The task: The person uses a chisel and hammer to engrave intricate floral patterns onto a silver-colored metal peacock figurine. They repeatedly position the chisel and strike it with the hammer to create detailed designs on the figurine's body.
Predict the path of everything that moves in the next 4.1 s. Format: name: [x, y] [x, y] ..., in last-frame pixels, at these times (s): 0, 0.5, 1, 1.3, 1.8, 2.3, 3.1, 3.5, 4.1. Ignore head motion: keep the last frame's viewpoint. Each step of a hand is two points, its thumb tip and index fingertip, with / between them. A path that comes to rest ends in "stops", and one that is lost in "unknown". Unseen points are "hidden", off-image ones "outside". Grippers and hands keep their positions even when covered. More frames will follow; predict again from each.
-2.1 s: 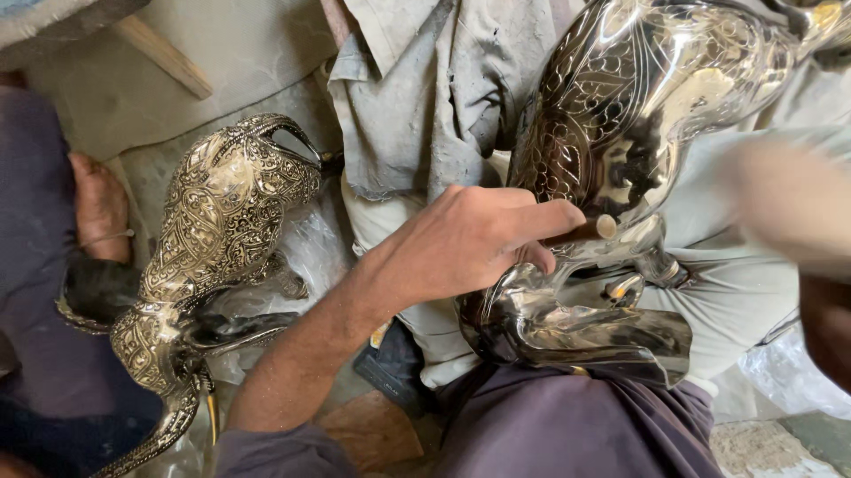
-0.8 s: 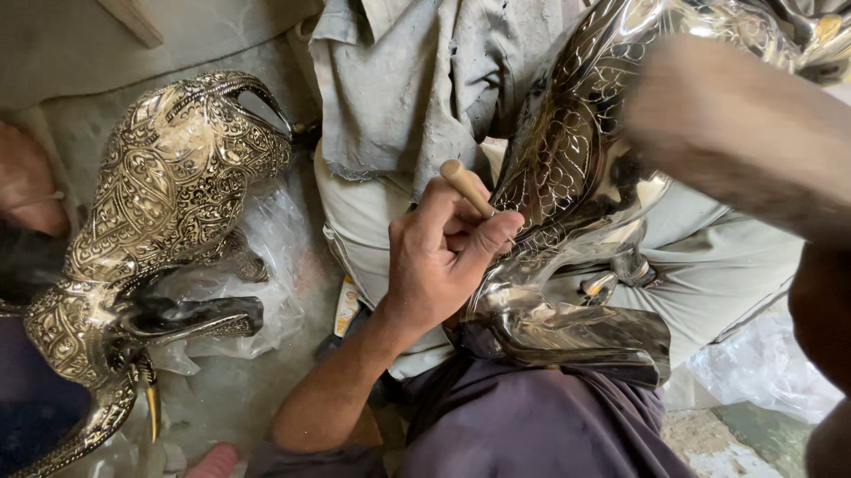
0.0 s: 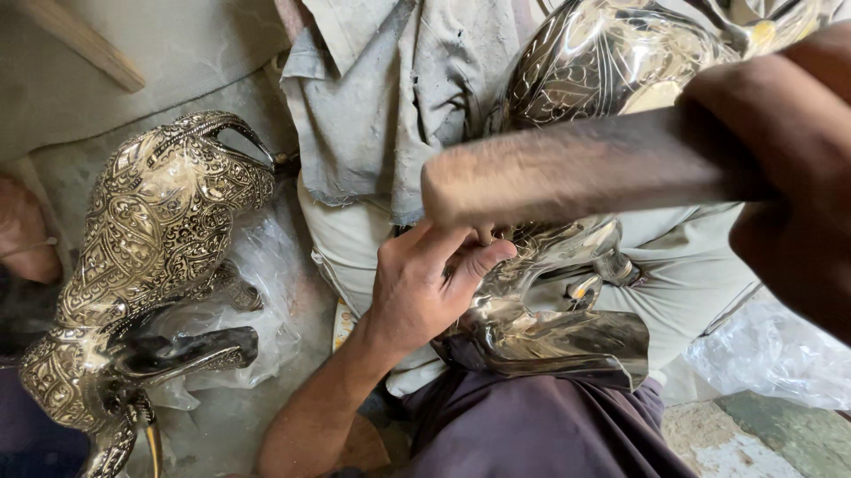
shiny partly engraved metal elephant figurine: [565, 239] [565, 239] [547, 150] [555, 155] [567, 165] [579, 176] [556, 173] [576, 166] [569, 174]
thin engraving chisel: [484, 235] [505, 233] [631, 245] [641, 253] [651, 266] [642, 273] [627, 284] [621, 235] [623, 261]
flat wooden mallet stick: [612, 166] [710, 210] [736, 257] [721, 256] [734, 278] [655, 249] [727, 297] [744, 253] [695, 262]
left hand: [507, 252]/[487, 219] [518, 264]/[513, 227] [589, 264]/[629, 230] [593, 260]/[614, 241] [594, 259]/[624, 249] [575, 277]/[581, 251] [579, 265]/[599, 262] [577, 255]/[610, 223] [561, 257]/[609, 241]
right hand: [763, 164]/[693, 92] [755, 223]/[781, 159] [665, 294]/[691, 282] [647, 290]/[676, 281] [649, 308]/[675, 304] [669, 297]/[706, 280] [627, 304]/[660, 292] [663, 301]/[709, 287] [708, 289]/[779, 254]

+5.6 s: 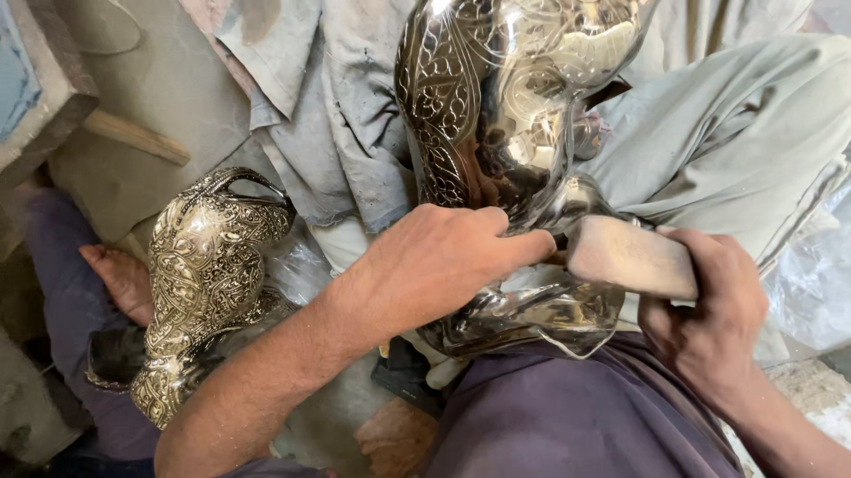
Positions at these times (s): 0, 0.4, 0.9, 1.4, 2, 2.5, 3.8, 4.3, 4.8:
shiny partly engraved metal elephant figurine: [499, 153] [494, 133] [481, 153] [481, 153] [481, 153] [481, 153] [499, 171] [528, 187] [511, 193]
thin engraving chisel: [558, 240] [492, 204] [552, 238] [506, 212] [424, 227] [508, 212] [347, 337] [477, 356] [447, 358]
flat wooden mallet stick: [636, 258] [690, 218] [746, 233] [748, 171] [604, 148] [771, 215] [717, 209] [645, 224] [651, 196]
left hand: [503, 250]/[540, 239] [474, 229]/[505, 206] [485, 238]/[526, 222] [473, 236]/[488, 210] [445, 242]/[426, 214] [478, 238]/[495, 214] [384, 335]/[361, 317] [509, 373]/[490, 335] [483, 374]/[466, 348]
right hand: [668, 271]/[680, 240] [641, 267]/[682, 241] [665, 251]/[712, 209] [674, 230]/[692, 200] [683, 181]/[681, 129] [704, 238]/[708, 207] [671, 235]/[688, 207] [624, 255]/[615, 225] [608, 235]/[608, 210]

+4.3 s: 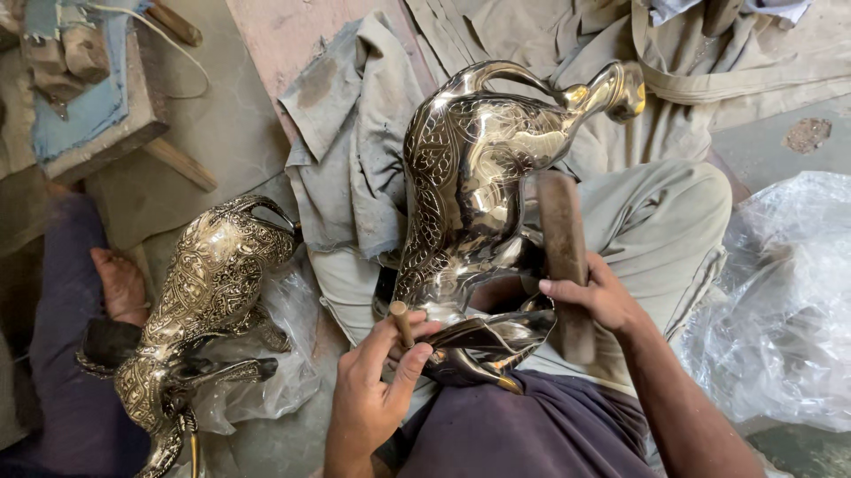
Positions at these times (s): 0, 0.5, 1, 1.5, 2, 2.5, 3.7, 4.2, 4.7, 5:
shiny partly engraved metal elephant figurine: [472, 219] [452, 225] [383, 247] [382, 221] [413, 212] stops
thin engraving chisel: [404, 328] [384, 334] [381, 340] [374, 320] [323, 245] [329, 246] [335, 212] [372, 204] [390, 210] [346, 216]
flat wooden mallet stick: [565, 263] [566, 237] [598, 240] [632, 242] [666, 245] [672, 243] [675, 248] [673, 244] [473, 131] [536, 130]
left hand: [426, 343]/[418, 315] [409, 348]/[400, 329] [399, 366]/[395, 344] [384, 344]/[380, 322] [348, 255]/[331, 237] [353, 253]/[336, 234] [363, 221]/[349, 200] [402, 203]/[384, 201] [422, 198]/[401, 198] [377, 212]/[359, 206]
right hand: [546, 284]/[546, 264] [530, 263]/[536, 247] [573, 240]/[574, 223] [656, 270]/[675, 272] [645, 241]/[663, 246] [634, 241]/[658, 243] [637, 246]/[662, 247] [633, 248]/[666, 241] [563, 119]/[518, 47] [573, 173]/[583, 113]

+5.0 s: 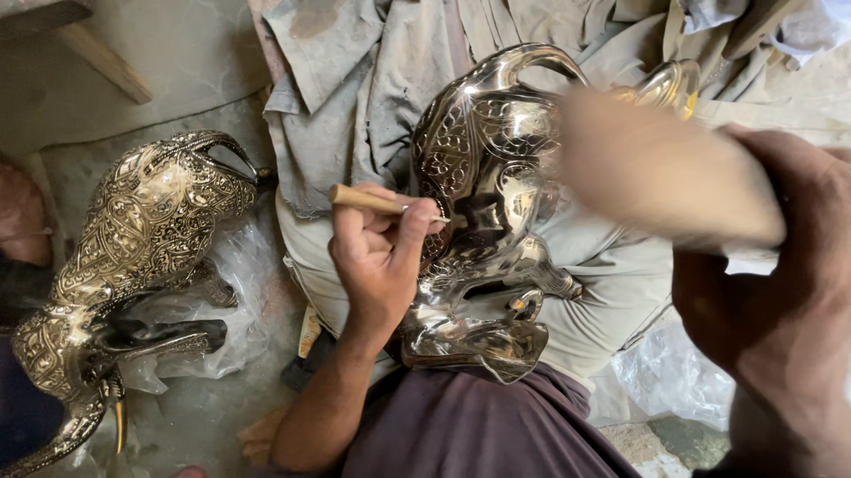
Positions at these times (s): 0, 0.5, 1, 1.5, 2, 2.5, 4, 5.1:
shiny partly engraved metal elephant figurine: [479, 212] [479, 212] [475, 205] [475, 194] [490, 201] [464, 215] [477, 213] [481, 220]
thin engraving chisel: [383, 204] [511, 320] [623, 318] [659, 233] [607, 246] [533, 250] [531, 175] [520, 244]
flat wooden mallet stick: [672, 173] [589, 296] [552, 293] stops
left hand: [425, 209]/[400, 195] [501, 364]/[478, 328] [512, 388]/[480, 345] [512, 372]/[486, 334] [477, 396]/[459, 347] [465, 392]/[460, 340] [457, 365]/[463, 341] [460, 336]/[460, 341]
right hand: [689, 229]/[755, 179] [595, 317]/[629, 284] [606, 325]/[582, 289] [648, 247]/[648, 237] [565, 234]/[580, 233] [495, 213]/[512, 215] [489, 141]/[503, 152] [490, 201]/[506, 214]

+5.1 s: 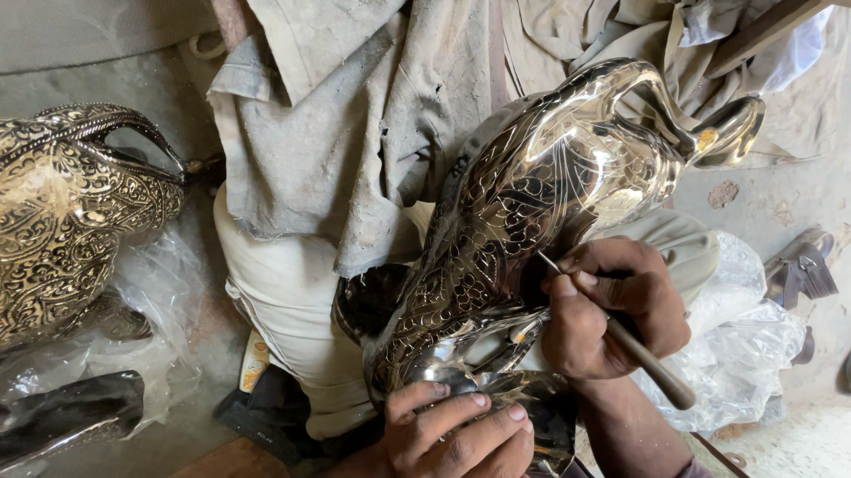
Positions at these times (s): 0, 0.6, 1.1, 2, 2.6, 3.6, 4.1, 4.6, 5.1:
shiny partly engraved metal elephant figurine: [505, 252] [490, 243] [511, 262] [520, 290] [538, 281] [537, 272] [539, 268] [533, 259] [528, 257]
thin engraving chisel: [622, 335] [594, 344] [718, 319] [690, 329] [659, 312] [663, 331] [640, 334] [642, 336] [635, 347]
left hand: [523, 428]/[524, 433] [530, 476]/[526, 427] outside/[522, 428] outside/[518, 440] outside/[528, 440] outside/[525, 428] outside/[528, 426] stops
right hand: [579, 270]/[599, 290] [552, 273]/[569, 298] [658, 289]/[668, 289] [627, 303]/[635, 302] [604, 287]/[620, 285] [603, 305]/[614, 303] [600, 293]/[616, 298] [603, 292]/[619, 301] [584, 302]/[609, 313]

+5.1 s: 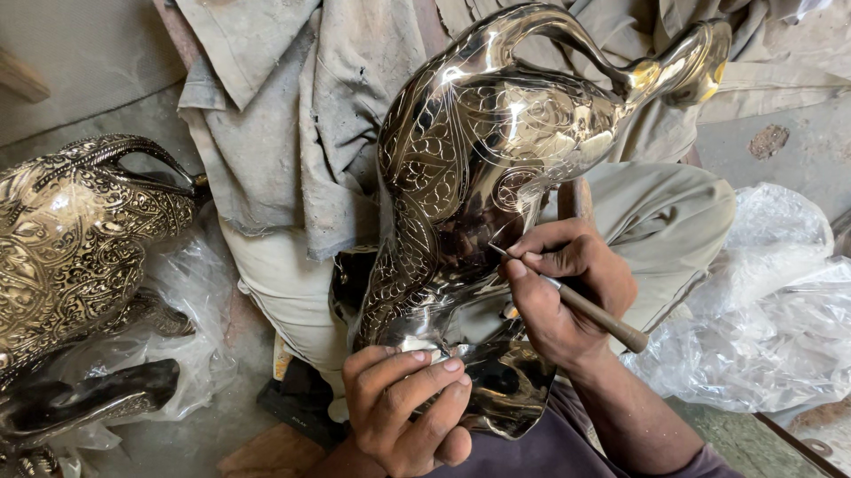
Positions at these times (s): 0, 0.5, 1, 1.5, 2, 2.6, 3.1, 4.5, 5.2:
shiny partly engraved metal elephant figurine: [452, 219] [446, 217] [449, 238] [442, 233] [445, 229] [451, 223] [454, 231] [467, 234] [472, 230]
thin engraving chisel: [572, 297] [571, 298] [593, 262] [591, 259] [573, 280] [583, 261] [585, 243] [586, 258] [593, 264]
left hand: [465, 442]/[463, 380] [467, 445]/[465, 380] [469, 440]/[464, 384] [466, 442]/[461, 382] [468, 442]/[463, 383] [469, 444]/[464, 383] [473, 451]/[469, 387] [484, 460]/[481, 395] [488, 458]/[481, 397]
right hand: [518, 258]/[543, 266] [514, 260]/[538, 267] [535, 250]/[552, 249] [531, 241]/[550, 241] [517, 259]/[528, 256] [527, 247]/[542, 243] [535, 207]/[554, 212] [523, 217]/[552, 227] [543, 229]/[569, 227]

